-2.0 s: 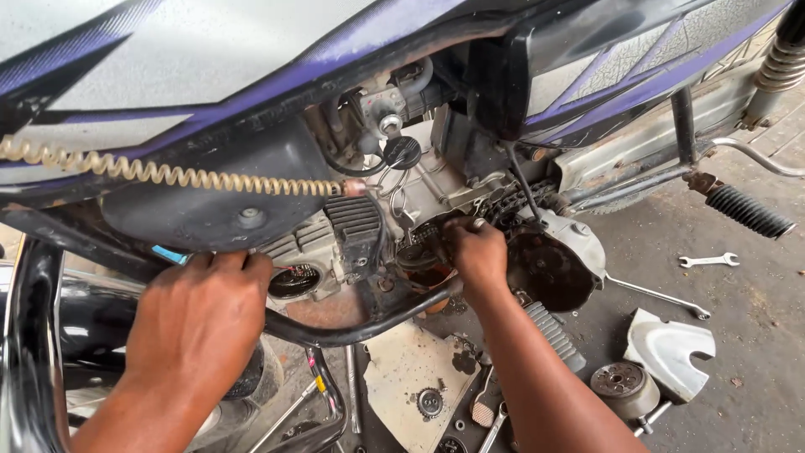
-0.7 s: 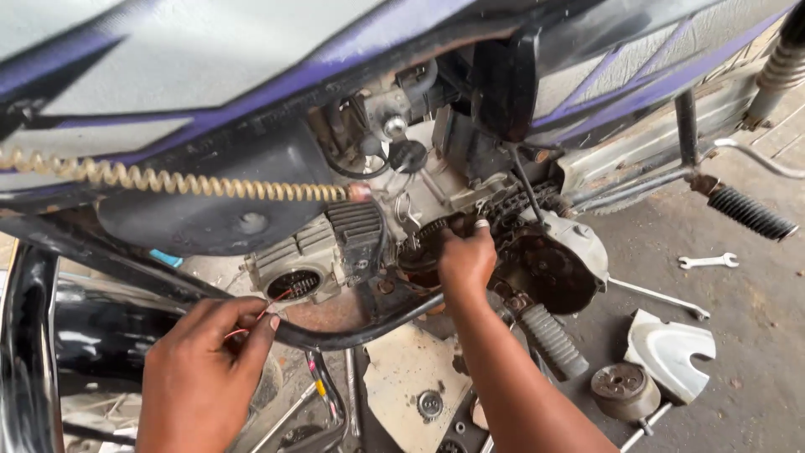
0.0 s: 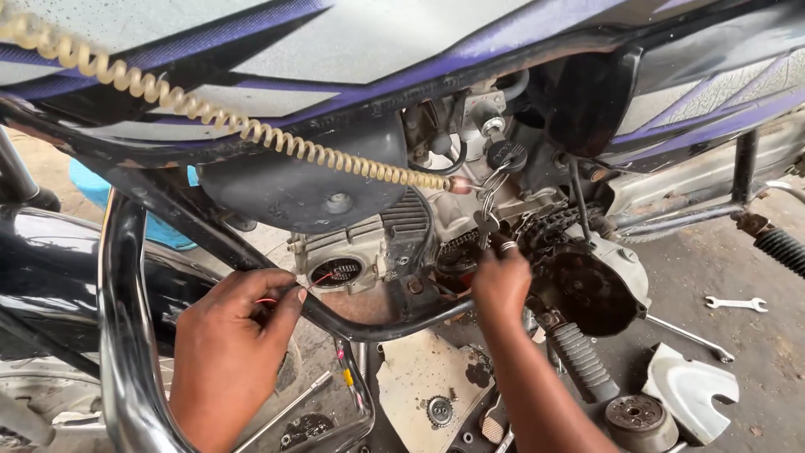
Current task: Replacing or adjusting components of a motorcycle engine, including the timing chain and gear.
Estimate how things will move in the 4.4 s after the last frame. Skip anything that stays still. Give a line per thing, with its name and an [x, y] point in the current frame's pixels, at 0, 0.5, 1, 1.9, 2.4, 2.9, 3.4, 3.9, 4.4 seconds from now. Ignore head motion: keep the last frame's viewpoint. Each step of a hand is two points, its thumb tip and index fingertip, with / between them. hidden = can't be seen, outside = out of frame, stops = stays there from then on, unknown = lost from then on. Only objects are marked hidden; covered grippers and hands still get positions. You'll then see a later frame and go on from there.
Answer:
thin red wire: [302, 287] [294, 288] [281, 286] [307, 281] [316, 286] [320, 310] [301, 324] [312, 332] [322, 352]
metal timing chain: [458, 242] [463, 239] [466, 240] [453, 245] [456, 244] [457, 246] [451, 244] [454, 246] [472, 233]
left hand: [301, 295]/[291, 279] [296, 295]/[285, 280] [276, 284]/[268, 276] [312, 327]/[293, 308] [301, 318]/[302, 301] [309, 326]/[310, 310] [287, 344]/[284, 335] [297, 349]/[297, 327] [333, 285]/[332, 278]
right hand: [485, 249]/[486, 237] [484, 250]/[492, 234] [476, 258]/[485, 238] [475, 262]/[494, 227] [341, 316]/[343, 271] [331, 335]/[339, 276] [314, 334]/[325, 276] [319, 334]/[321, 276] [322, 360]/[320, 308]

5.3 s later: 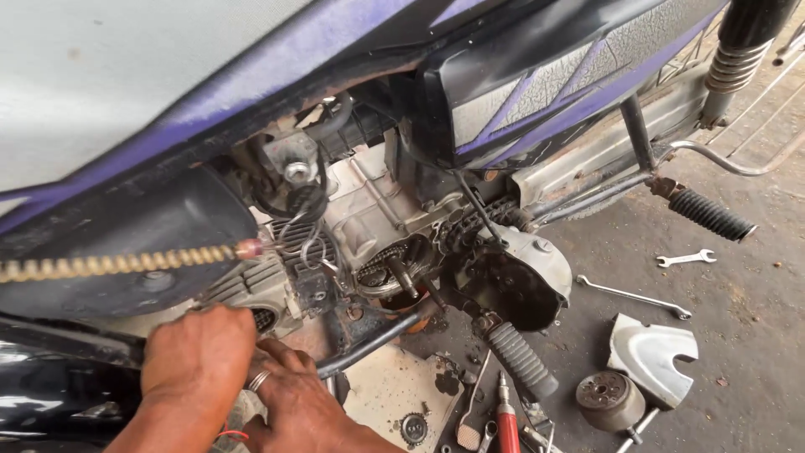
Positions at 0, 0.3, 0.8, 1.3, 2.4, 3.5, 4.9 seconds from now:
thin red wire: [234, 434] [254, 429] [250, 383] [248, 382] [252, 381] hidden [182, 437]
metal timing chain: [380, 262] [377, 255] [369, 262] [370, 259] [366, 259] [351, 278] [351, 276]
left hand: [227, 342]/[230, 344] [217, 342]/[216, 348] [205, 342]/[200, 359] [197, 346]/[196, 363] [202, 338]/[195, 351] [205, 340]/[203, 341] [213, 331]/[202, 308]
right hand: [253, 432]/[230, 362] [278, 396]/[266, 349] [376, 284]/[379, 284] [385, 276]/[406, 276] [388, 252]/[392, 252] [229, 357]/[230, 346] [238, 330]/[241, 329]

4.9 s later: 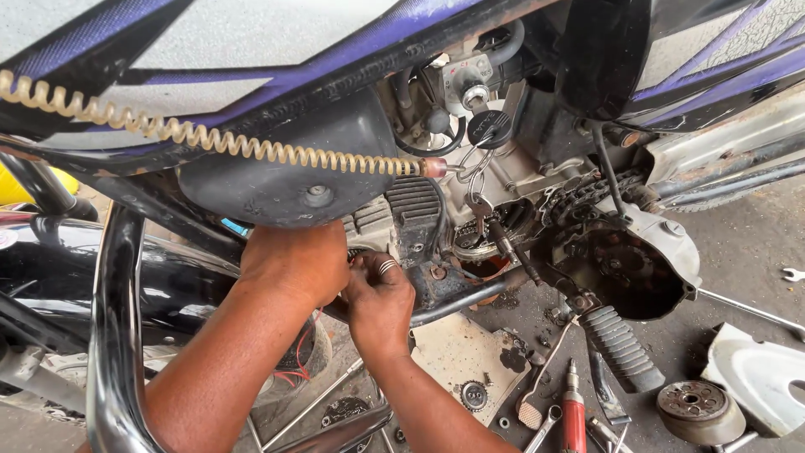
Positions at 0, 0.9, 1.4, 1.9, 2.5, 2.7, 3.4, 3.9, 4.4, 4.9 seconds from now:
thin red wire: [299, 359] [362, 271] hidden hidden hidden hidden hidden hidden hidden hidden
metal timing chain: [469, 232] [466, 231] [467, 220] [471, 223] [473, 226] [473, 225] [474, 218] [474, 219] [479, 219] [471, 212]
left hand: [332, 263]/[322, 240] [323, 258]/[323, 248] [313, 255]/[312, 259] [327, 263]/[323, 262] [328, 264]/[319, 264] [330, 261]/[320, 264] [319, 265]/[320, 249] [320, 248]/[318, 248] [322, 251]/[319, 247] [313, 287]/[306, 273]
right hand: [348, 268]/[350, 268] [473, 330]/[472, 330] unknown

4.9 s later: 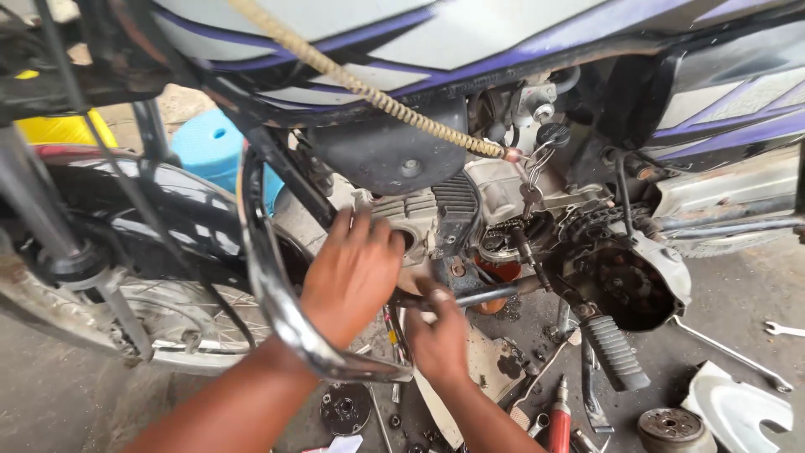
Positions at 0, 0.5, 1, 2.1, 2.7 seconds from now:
metal timing chain: [502, 233] [502, 233] [502, 233] [489, 224] [470, 232]
left hand: [381, 257]/[375, 246] [296, 436]/[292, 392] [315, 446]/[311, 399] [345, 431]/[338, 391] [336, 440]/[326, 392]

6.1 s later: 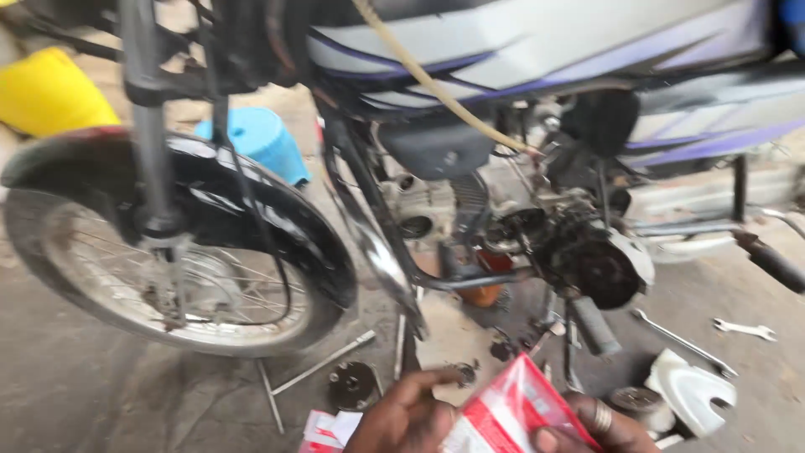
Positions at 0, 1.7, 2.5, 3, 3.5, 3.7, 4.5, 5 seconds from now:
red and white plastic parts packet: [516, 413] hidden hidden [554, 444] [522, 433] [556, 428] [553, 407] [538, 444]
right hand: [554, 446]/[551, 424] [615, 418]/[608, 412] unknown

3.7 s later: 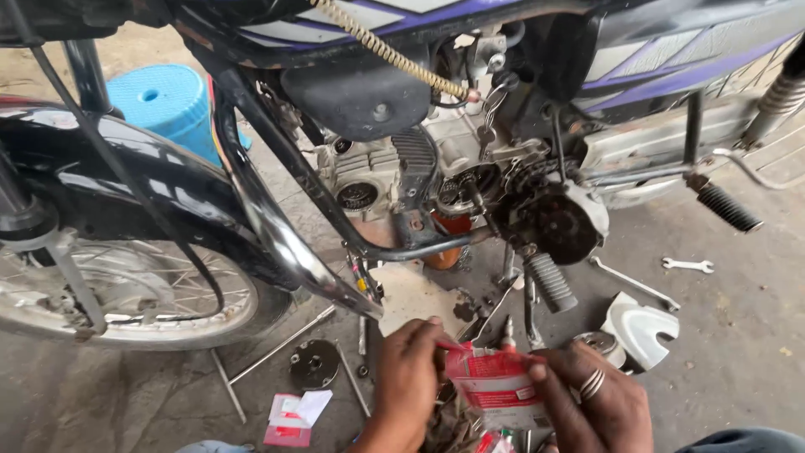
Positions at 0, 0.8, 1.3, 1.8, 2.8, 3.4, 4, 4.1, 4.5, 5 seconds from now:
red and white plastic parts packet: [498, 384] [496, 360] [484, 398] [453, 393] hidden hidden hidden hidden hidden hidden
small black chain roller wheel: hidden hidden hidden [519, 333] [456, 372] [372, 205] hidden hidden hidden hidden
left hand: [434, 322]/[445, 345] [484, 389]/[484, 376] [474, 392]/[470, 409] [433, 431]/[419, 430] [438, 407]/[435, 388] [331, 213]/[308, 178] [356, 207]/[315, 149] [356, 204]/[317, 147] [355, 204]/[313, 149] [351, 207]/[308, 148]
right hand: [527, 376]/[527, 371] [533, 330]/[518, 325] [488, 349]/[467, 370] [549, 308]/[522, 315] [461, 342]/[451, 336] [381, 224]/[389, 221] [384, 231]/[386, 213] [381, 233]/[379, 204] [380, 226]/[382, 204] [374, 238]/[373, 200]

